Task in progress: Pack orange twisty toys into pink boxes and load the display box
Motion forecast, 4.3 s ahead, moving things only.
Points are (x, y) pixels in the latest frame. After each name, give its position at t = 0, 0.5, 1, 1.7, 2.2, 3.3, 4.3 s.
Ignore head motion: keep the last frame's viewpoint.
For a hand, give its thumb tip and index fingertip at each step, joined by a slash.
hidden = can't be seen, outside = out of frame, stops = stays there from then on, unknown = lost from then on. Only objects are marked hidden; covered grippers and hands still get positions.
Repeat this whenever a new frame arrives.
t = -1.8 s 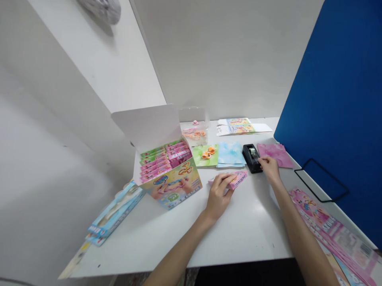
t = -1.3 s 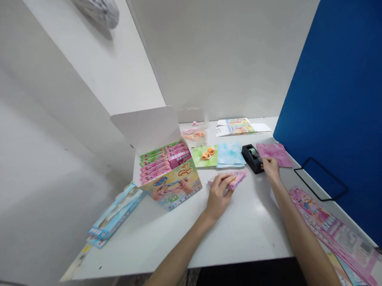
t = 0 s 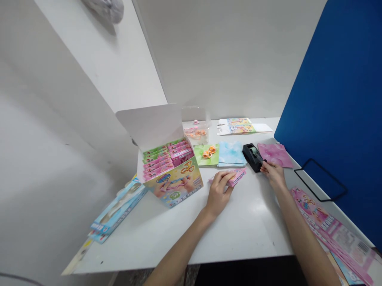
pink window box with orange twisty toy: (233, 176) (234, 177) (234, 177) (230, 181) (230, 192) (229, 183) (229, 181)
left hand: (233, 182)/(236, 173) (234, 183)/(237, 174) (233, 183)/(238, 174) (235, 189)/(241, 173) (249, 226)/(250, 191) (240, 191)/(232, 185) (232, 184)/(233, 178)
right hand: (262, 161)/(267, 162) (265, 160)/(271, 159) (264, 162)/(271, 163) (264, 165)/(267, 166) (260, 169)/(266, 167) (252, 166)/(252, 169) (238, 173)/(243, 179)

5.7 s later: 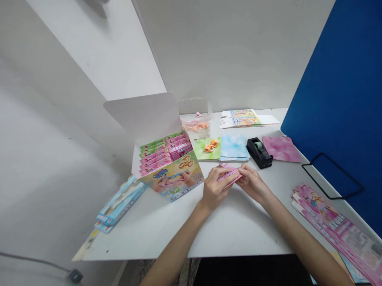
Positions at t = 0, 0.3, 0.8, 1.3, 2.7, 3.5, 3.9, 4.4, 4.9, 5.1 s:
pink window box with orange twisty toy: (230, 175) (231, 175) (231, 176) (231, 178) (229, 178) (222, 175) (223, 177) (230, 178) (231, 180) (232, 181)
left hand: (234, 179)/(239, 174) (234, 180)/(239, 173) (234, 181)/(239, 172) (234, 183)/(237, 174) (233, 181)/(235, 172) (228, 175)/(226, 165) (230, 177)/(226, 167) (236, 182)/(234, 172) (239, 185)/(239, 175) (239, 186)/(240, 175)
right hand: (237, 169)/(244, 176) (238, 169)/(242, 175) (239, 173)/(244, 177) (239, 178)/(236, 175) (240, 167)/(226, 168) (236, 173)/(225, 164) (243, 173)/(228, 172) (238, 172)/(232, 172) (240, 178)/(238, 177) (241, 180)/(239, 179)

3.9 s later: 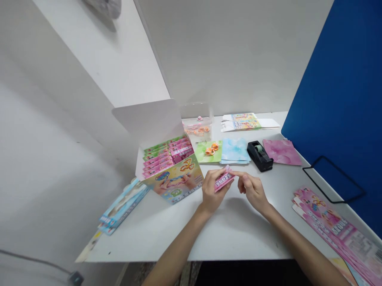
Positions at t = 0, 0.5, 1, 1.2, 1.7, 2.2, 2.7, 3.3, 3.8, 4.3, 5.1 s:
pink window box with orange twisty toy: (224, 180) (230, 181) (232, 183) (232, 183) (232, 183) (236, 169) (236, 151) (230, 147) (230, 149) (232, 148) (228, 144)
left hand: (230, 180)/(226, 170) (236, 185)/(234, 175) (239, 187)/(239, 178) (240, 189)/(240, 178) (238, 188)/(233, 176) (230, 183)/(224, 167) (223, 172)/(223, 164) (219, 175)/(218, 170) (223, 177)/(223, 177) (222, 177)/(224, 176) (223, 173)/(223, 173)
right hand: (243, 176)/(228, 175) (238, 175)/(232, 175) (240, 181)/(238, 180) (242, 183)/(240, 182) (238, 176)/(232, 175) (245, 169)/(240, 167) (242, 176)/(246, 163) (240, 178)/(241, 166) (244, 173)/(246, 176) (245, 174)/(245, 171) (244, 180)/(242, 176)

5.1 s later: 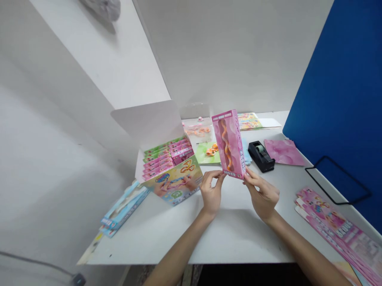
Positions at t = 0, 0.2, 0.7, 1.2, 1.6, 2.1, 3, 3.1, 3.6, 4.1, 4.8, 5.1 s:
pink window box with orange twisty toy: (229, 145) (228, 144) (229, 145) (233, 148) (235, 151) (233, 151) (233, 149) (233, 150) (230, 167) (239, 147) (163, 138) (164, 144)
left hand: (224, 174)/(224, 174) (224, 174)/(226, 173) (224, 174)/(226, 177) (225, 175)/(226, 173) (227, 173)/(227, 172) (226, 173)/(226, 172) (230, 173)/(223, 167) (230, 172)/(222, 166) (231, 171)/(229, 170) (239, 179)/(236, 177) (237, 182)/(238, 182) (236, 184)/(238, 184)
right hand: (245, 181)/(243, 178) (246, 180)/(243, 177) (245, 178)/(243, 176) (247, 171)/(246, 168) (246, 171)/(245, 168) (245, 170)/(246, 167) (246, 172)/(245, 167) (245, 172)/(244, 168) (248, 165)/(250, 162) (257, 155)/(262, 148) (159, 120)/(144, 112) (162, 128)/(147, 129)

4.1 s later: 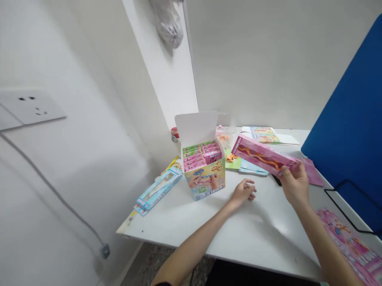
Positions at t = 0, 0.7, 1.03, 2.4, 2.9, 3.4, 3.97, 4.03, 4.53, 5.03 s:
pink window box with orange twisty toy: (264, 156) (211, 139) (205, 144) hidden hidden hidden hidden hidden hidden hidden
right hand: (281, 165)/(285, 159) (212, 125)/(201, 119) (207, 131)/(195, 130) (212, 149)/(204, 149) (213, 153)/(204, 150) (218, 159)/(207, 154) (232, 145)/(222, 149) (230, 150)/(220, 155) (231, 152)/(230, 146) (203, 171)/(201, 175)

